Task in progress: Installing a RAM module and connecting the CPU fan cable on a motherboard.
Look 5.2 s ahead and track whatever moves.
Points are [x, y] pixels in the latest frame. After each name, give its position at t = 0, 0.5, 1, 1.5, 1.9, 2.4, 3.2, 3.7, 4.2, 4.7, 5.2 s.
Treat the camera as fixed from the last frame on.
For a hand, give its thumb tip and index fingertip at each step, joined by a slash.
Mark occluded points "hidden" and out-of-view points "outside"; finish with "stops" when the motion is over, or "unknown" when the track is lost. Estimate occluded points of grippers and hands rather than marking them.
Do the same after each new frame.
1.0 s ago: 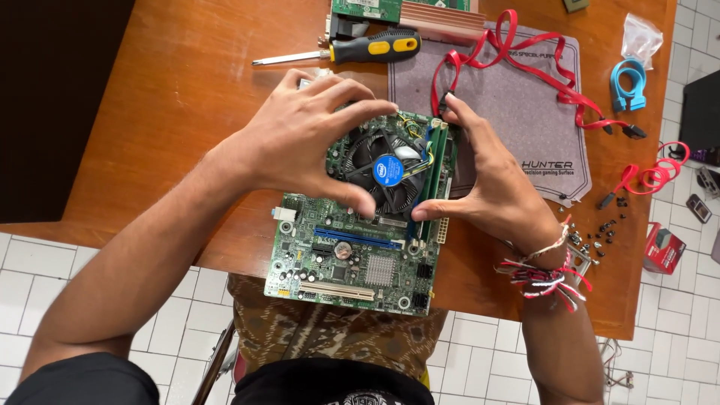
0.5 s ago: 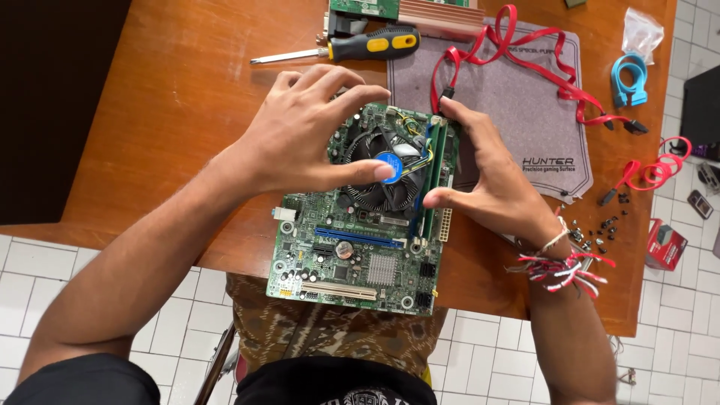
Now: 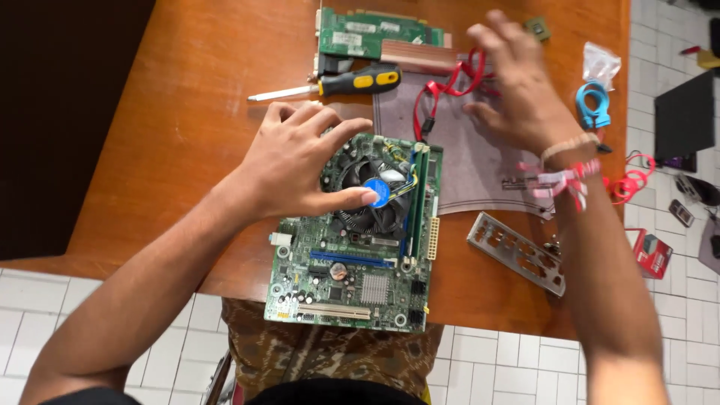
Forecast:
green motherboard with CPU fan: [358, 228] [354, 230] [353, 229] [352, 233] [350, 236] [352, 235] [353, 241] [351, 240] [350, 243] [348, 240] [349, 237]
bunch of red SATA cables: [478, 74] [469, 90] [514, 67] [506, 67] [531, 44] [578, 62] [544, 109] stops
left hand: [373, 203]/[370, 128] [373, 203]/[370, 127] [373, 201]/[371, 126] [372, 204]/[361, 123] [373, 211]/[347, 135] [375, 211]/[350, 131] [368, 177]/[347, 107] [318, 212]/[278, 162] [309, 214]/[281, 160] [299, 209]/[276, 165] [299, 212]/[278, 164]
right hand: [470, 111]/[471, 37] [464, 91]/[460, 79] [510, 33]/[521, 21] [518, 38]/[511, 32] [539, 25]/[541, 15] [604, 8]/[598, 9] [518, 214]/[513, 213] [403, 248]/[434, 211] [404, 247]/[435, 203] [403, 276]/[403, 206] [387, 278]/[403, 206]

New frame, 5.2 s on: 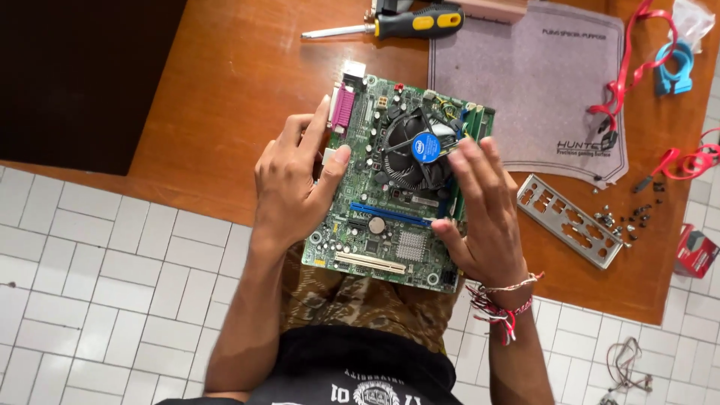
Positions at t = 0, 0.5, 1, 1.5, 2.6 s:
green motherboard with CPU fan: [397, 180] [402, 181] [402, 178] [403, 182] [502, 175]
left hand: [346, 152]/[328, 101] [349, 164]/[327, 107] [355, 159]/[321, 103] [367, 161]/[330, 108] [428, 150]/[402, 70]
right hand: [429, 228]/[454, 155] [437, 220]/[460, 152] [463, 194]/[509, 140] [463, 197]/[476, 162] [544, 211]/[602, 165]

